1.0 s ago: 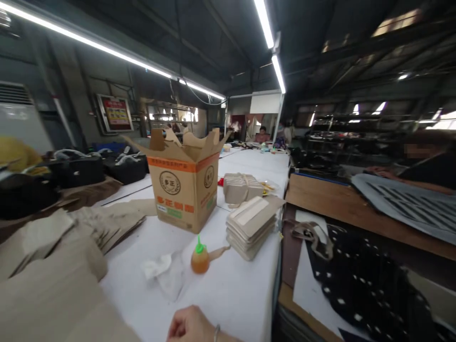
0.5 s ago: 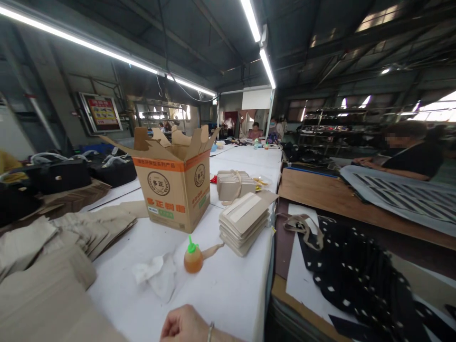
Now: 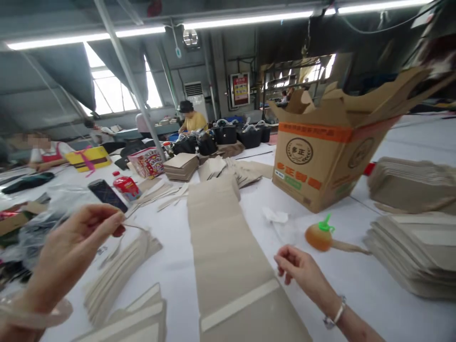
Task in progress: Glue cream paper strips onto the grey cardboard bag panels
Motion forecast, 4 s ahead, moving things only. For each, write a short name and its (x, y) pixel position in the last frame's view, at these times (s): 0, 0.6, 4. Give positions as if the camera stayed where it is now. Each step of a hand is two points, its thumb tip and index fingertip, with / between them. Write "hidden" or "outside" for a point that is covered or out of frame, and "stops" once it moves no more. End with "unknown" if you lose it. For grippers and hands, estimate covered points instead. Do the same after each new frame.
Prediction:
cream paper strip: hidden (255, 338) (246, 334)
right hand: (274, 256)/(278, 262) outside/(271, 315) (284, 303)/(294, 317)

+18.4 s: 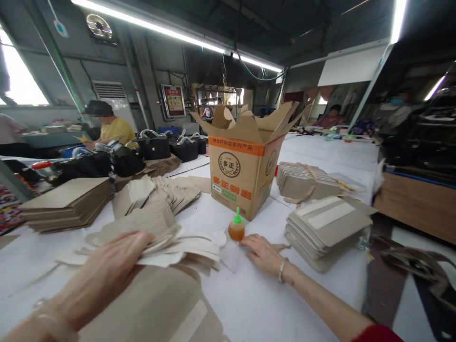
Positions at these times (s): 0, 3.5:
glue bottle with green nozzle: (237, 229) (227, 222)
bunch of cream paper strips: (150, 252) (258, 267)
right hand: (250, 253)/(241, 247) (181, 312)/(191, 318)

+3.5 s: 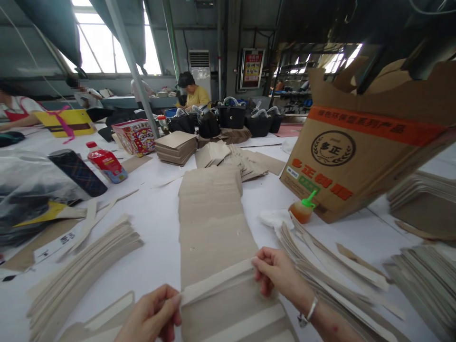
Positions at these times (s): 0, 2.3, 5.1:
cream paper strip: (217, 279) (219, 260) (226, 258)
right hand: (251, 257)/(256, 266) (251, 245)/(257, 253) (316, 253)/(310, 257)

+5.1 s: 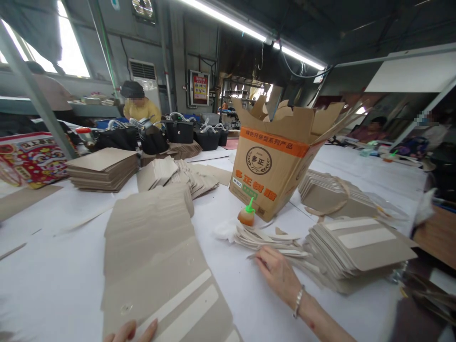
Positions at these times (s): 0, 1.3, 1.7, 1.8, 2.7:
cream paper strip: hidden (256, 256) (263, 258) (253, 307) (155, 273)
right hand: (260, 257)/(256, 262) (250, 222)/(248, 229) (277, 271)/(278, 267) (275, 289)/(277, 287) (193, 246)/(198, 248)

